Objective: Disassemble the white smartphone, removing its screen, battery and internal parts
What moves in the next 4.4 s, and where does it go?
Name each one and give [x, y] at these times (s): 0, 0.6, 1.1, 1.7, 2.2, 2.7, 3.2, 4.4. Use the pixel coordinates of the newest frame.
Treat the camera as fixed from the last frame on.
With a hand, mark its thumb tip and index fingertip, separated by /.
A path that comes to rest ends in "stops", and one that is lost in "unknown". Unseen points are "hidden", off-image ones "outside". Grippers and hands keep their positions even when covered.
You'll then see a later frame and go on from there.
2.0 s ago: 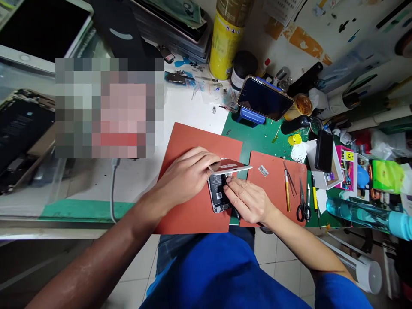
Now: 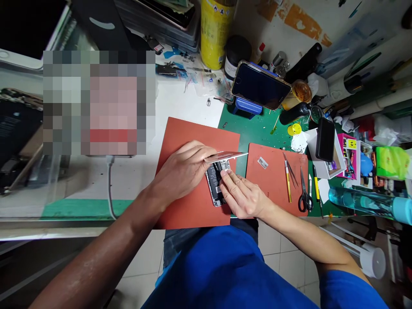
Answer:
smartphone screen panel: [225, 156] [224, 152] [223, 144] [223, 142] [222, 142] [211, 143] [205, 144] [196, 135]
black spudger pry stick: hidden [249, 180] [243, 175] [239, 176] [230, 172] [229, 168] [228, 168] [262, 167]
left hand: [211, 159]/[221, 158] [212, 155]/[217, 155] [212, 153]/[213, 158] [211, 152]/[209, 161] [211, 153]/[209, 162] [211, 154]/[194, 169] [210, 152]/[189, 169] [198, 147]/[184, 162]
right hand: [227, 192]/[220, 183] [245, 179]/[236, 177] [240, 177]/[231, 173] [237, 177]/[228, 171] [236, 182]/[227, 177] [233, 183]/[225, 177] [231, 186]/[222, 179] [262, 192]/[256, 174]

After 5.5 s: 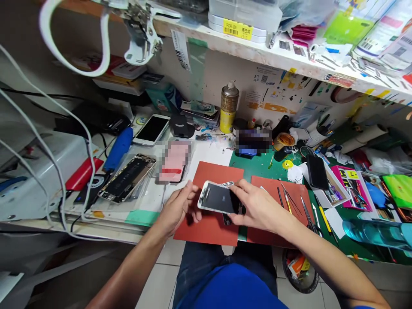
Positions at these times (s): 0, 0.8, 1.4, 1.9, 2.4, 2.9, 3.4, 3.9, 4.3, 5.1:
opened smartphone body: [230, 215] [230, 215] [230, 215] [230, 215] [230, 202] [224, 211] [217, 211] stops
smartphone screen panel: [220, 198] [210, 149] [213, 150] stops
black phone battery: [227, 204] [227, 204] [227, 204] [227, 204] [227, 203] [222, 214] [214, 214] stops
black spudger pry stick: [280, 197] [280, 197] [280, 197] [280, 197] [280, 197] [280, 197] [278, 197] [275, 201] [263, 219] [242, 223]
left hand: [195, 185]/[202, 202] [206, 203]/[207, 208] [206, 203]/[207, 209] [207, 205]/[210, 202] [217, 204]/[221, 195] [225, 200]/[224, 196] [219, 197]/[214, 184] [218, 195]/[215, 185] stops
right hand: [232, 213]/[230, 195] [207, 159]/[218, 156] [222, 155]/[222, 152] [242, 184]/[243, 195] [227, 220]/[243, 204] [225, 231]/[234, 215] [282, 205]/[283, 207] [282, 209]/[277, 203] [264, 221]/[256, 217] [235, 224]/[232, 222]

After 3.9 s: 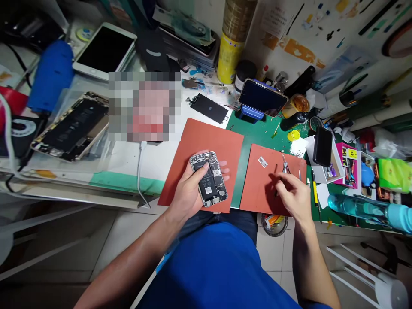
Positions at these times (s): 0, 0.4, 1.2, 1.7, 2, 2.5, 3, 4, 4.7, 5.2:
black phone battery: [205, 182] [207, 182] [207, 181] [208, 181] [207, 180] [207, 180] [207, 182] [219, 172] [206, 175] [206, 175]
black spudger pry stick: [276, 175] [272, 199] [241, 199] [241, 202] [238, 204] [237, 209] [267, 172] [271, 176] stops
left hand: [210, 162]/[207, 150] [211, 161]/[207, 149] [211, 160]/[205, 150] [209, 161]/[204, 151] [207, 160]/[203, 150] [207, 160]/[203, 150] [208, 160]/[205, 150] [177, 173]/[207, 169] [208, 181]/[207, 175] [209, 182]/[207, 175]
right hand: [280, 182]/[275, 176] [265, 196]/[255, 190] [229, 195]/[226, 193] [228, 196]/[224, 193] [228, 198]/[223, 193] [227, 200]/[221, 194] [270, 184]/[260, 168] [230, 179]/[237, 162] [220, 183]/[213, 174] [217, 184]/[214, 173]

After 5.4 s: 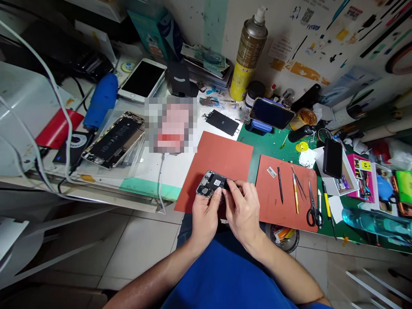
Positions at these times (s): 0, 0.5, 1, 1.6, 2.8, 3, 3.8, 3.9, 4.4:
opened smartphone body: [214, 186] [215, 186] [215, 187] [218, 189] [221, 177] [230, 179] [234, 183] [235, 184] [232, 179]
black phone battery: [218, 183] [220, 182] [232, 186] [226, 135] [212, 129] stops
left hand: [221, 190]/[219, 182] [221, 189]/[219, 183] [214, 188]/[215, 181] [200, 186]/[206, 181] [219, 189]/[205, 182] [231, 191]/[215, 178] [215, 197]/[216, 182] [219, 201]/[224, 184] [231, 202]/[233, 180]
right hand: [229, 191]/[226, 181] [228, 190]/[226, 180] [231, 186]/[229, 186] [226, 119]/[230, 122] [250, 170]/[248, 182] [239, 190]/[236, 187] [243, 183]/[238, 192] [242, 182]/[240, 192] [253, 181]/[251, 189]

